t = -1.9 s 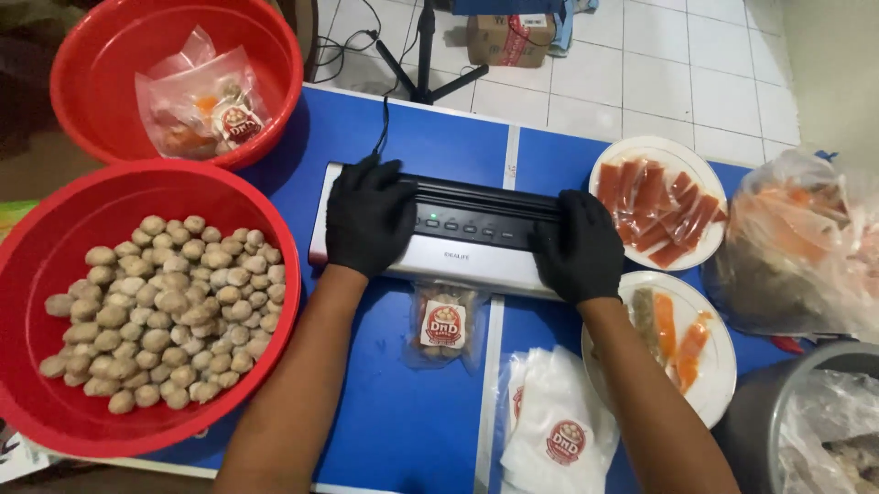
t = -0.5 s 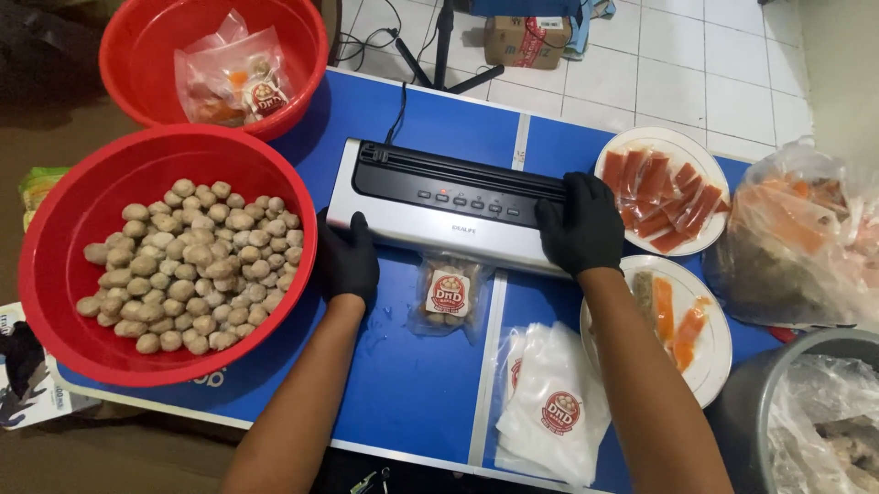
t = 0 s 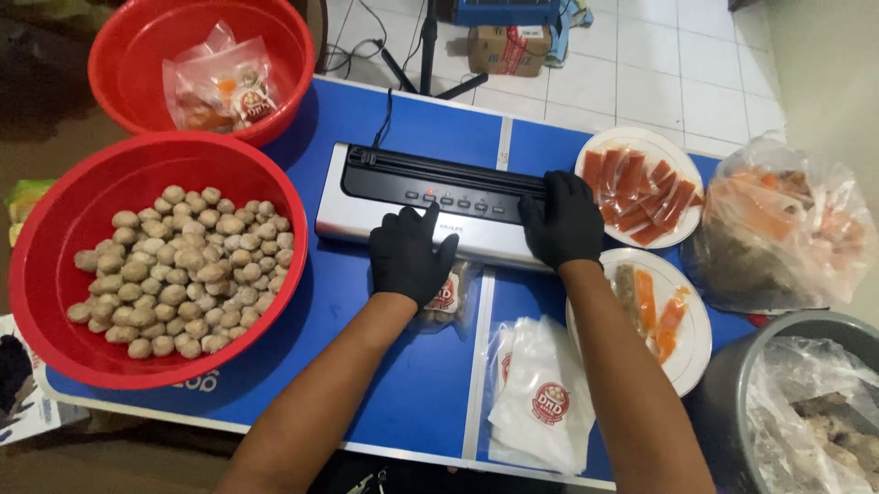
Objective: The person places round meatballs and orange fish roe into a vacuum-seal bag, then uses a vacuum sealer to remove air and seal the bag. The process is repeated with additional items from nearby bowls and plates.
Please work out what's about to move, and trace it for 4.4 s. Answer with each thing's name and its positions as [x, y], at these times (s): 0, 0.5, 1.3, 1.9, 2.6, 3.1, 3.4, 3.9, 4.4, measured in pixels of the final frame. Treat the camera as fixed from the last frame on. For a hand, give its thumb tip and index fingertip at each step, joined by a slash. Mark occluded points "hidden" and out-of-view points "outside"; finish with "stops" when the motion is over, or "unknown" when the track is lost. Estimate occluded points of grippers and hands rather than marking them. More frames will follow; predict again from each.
left hand: [460, 238]/[439, 208] [457, 225]/[448, 201] [379, 201]/[372, 213] stops

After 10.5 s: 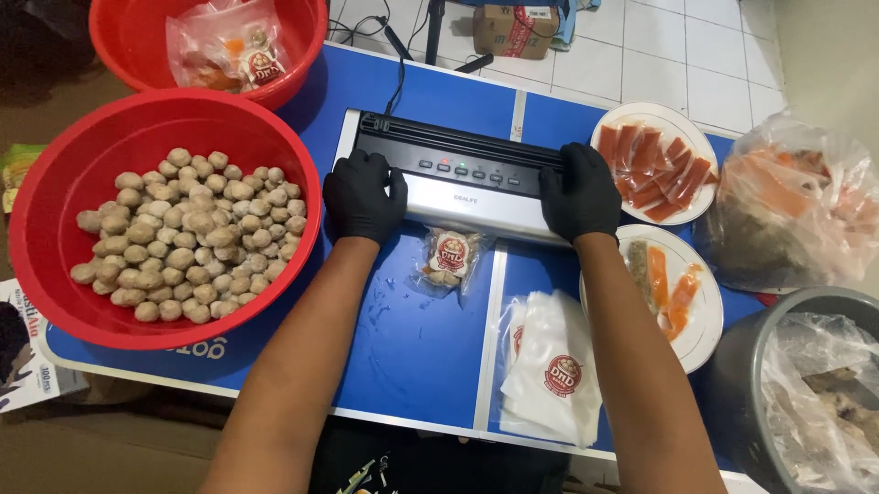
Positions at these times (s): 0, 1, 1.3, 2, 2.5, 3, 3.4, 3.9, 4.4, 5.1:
clear vacuum bag of meatballs with red logo: [449, 257] [449, 257] [449, 257] [449, 257] [452, 261] [452, 268] [447, 283] stops
left hand: [391, 171]/[384, 184] [392, 172]/[384, 183] [392, 173]/[385, 184] [396, 173]/[385, 184] [433, 263]/[425, 267] [421, 266]/[420, 269] [365, 208]/[341, 200] [360, 187]/[328, 187] stops
right hand: [542, 171]/[563, 148] [541, 171]/[562, 150] [541, 172]/[563, 149] [527, 202]/[540, 187] [454, 280]/[465, 288] [468, 291]/[470, 297] [561, 236]/[587, 232] [564, 231]/[579, 241] [520, 222]/[554, 206] [418, 221]/[426, 167]

